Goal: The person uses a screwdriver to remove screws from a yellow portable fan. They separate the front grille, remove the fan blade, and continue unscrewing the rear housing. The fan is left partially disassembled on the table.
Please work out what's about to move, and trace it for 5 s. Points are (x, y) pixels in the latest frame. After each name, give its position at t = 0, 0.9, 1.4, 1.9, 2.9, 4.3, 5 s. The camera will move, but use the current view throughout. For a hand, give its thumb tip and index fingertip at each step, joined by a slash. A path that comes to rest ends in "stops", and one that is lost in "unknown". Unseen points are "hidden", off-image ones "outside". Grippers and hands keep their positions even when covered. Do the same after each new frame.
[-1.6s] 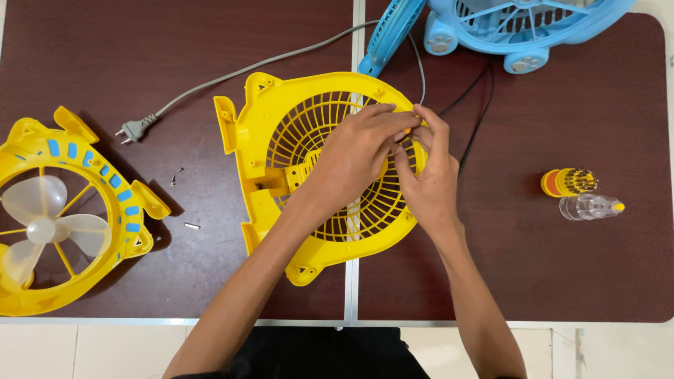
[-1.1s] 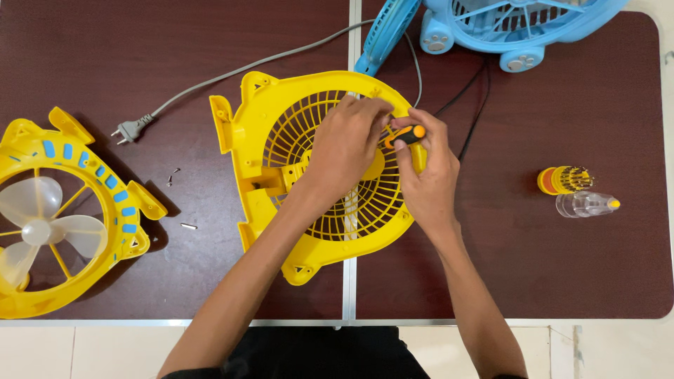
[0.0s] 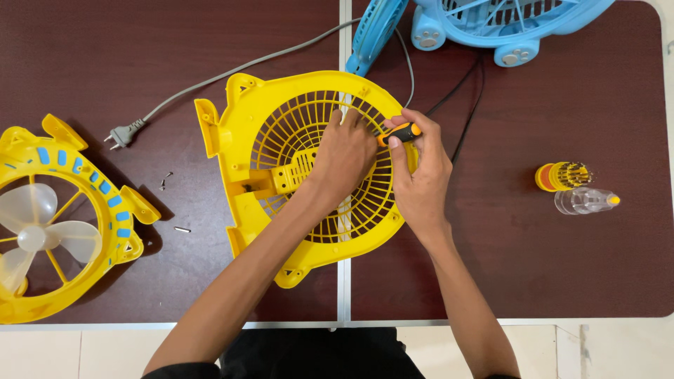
yellow rear fan grille housing: (314, 168) (324, 173) (339, 164) (339, 164) (320, 174) (324, 178) (320, 168)
black and orange screwdriver: (398, 135) (324, 146) (182, 191) (178, 180) (291, 169) (297, 196) (282, 194)
small metal screw: hidden hidden (146, 203) (142, 198) (134, 188) stops
left hand: (365, 150)/(357, 148) (264, 146)/(259, 137) (146, 208)/(143, 201) (164, 186)/(162, 181) (257, 176)/(255, 160) (263, 196)/(258, 165) (269, 176)/(266, 150)
right hand: (394, 138)/(404, 112) (326, 150)/(343, 128) (194, 196)/(201, 175) (187, 186)/(201, 172) (288, 169)/(295, 151) (292, 200)/(293, 182) (281, 205)/(279, 183)

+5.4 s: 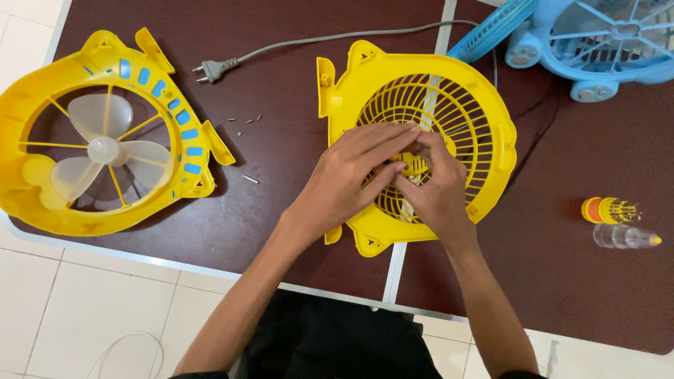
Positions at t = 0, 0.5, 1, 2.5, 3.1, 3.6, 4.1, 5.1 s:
black and orange screwdriver: (396, 160) (390, 163) (385, 161) stops
left hand: (396, 169)/(410, 135) (388, 173)/(396, 152) (394, 171)/(384, 155) (385, 173)/(385, 152) (383, 172)/(391, 151) (393, 173)/(370, 160) (382, 172)/(385, 147) (392, 177)/(400, 161)
right hand: (391, 161)/(408, 135) (386, 173)/(407, 141) (376, 172)/(395, 131) (375, 176)/(390, 132) (377, 176)/(391, 133) (370, 174)/(386, 128) (373, 176)/(381, 123) (382, 175)/(397, 129)

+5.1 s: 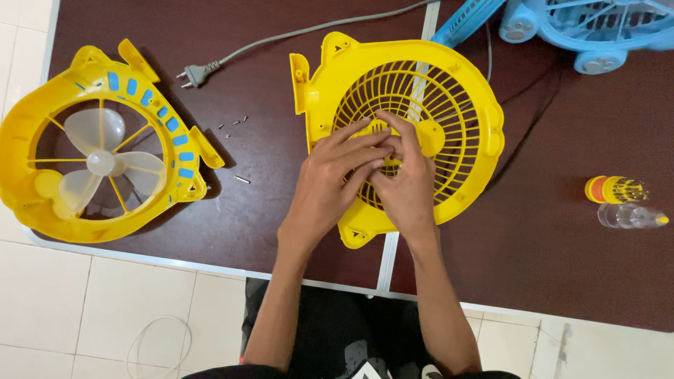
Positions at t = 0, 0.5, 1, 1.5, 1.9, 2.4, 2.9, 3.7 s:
left hand: (378, 168)/(385, 151) (384, 165)/(372, 142) (379, 157)/(377, 137) (377, 157)/(361, 138) (381, 160)/(362, 141) (372, 162)/(375, 138) (376, 157)/(371, 136) (382, 161)/(366, 140)

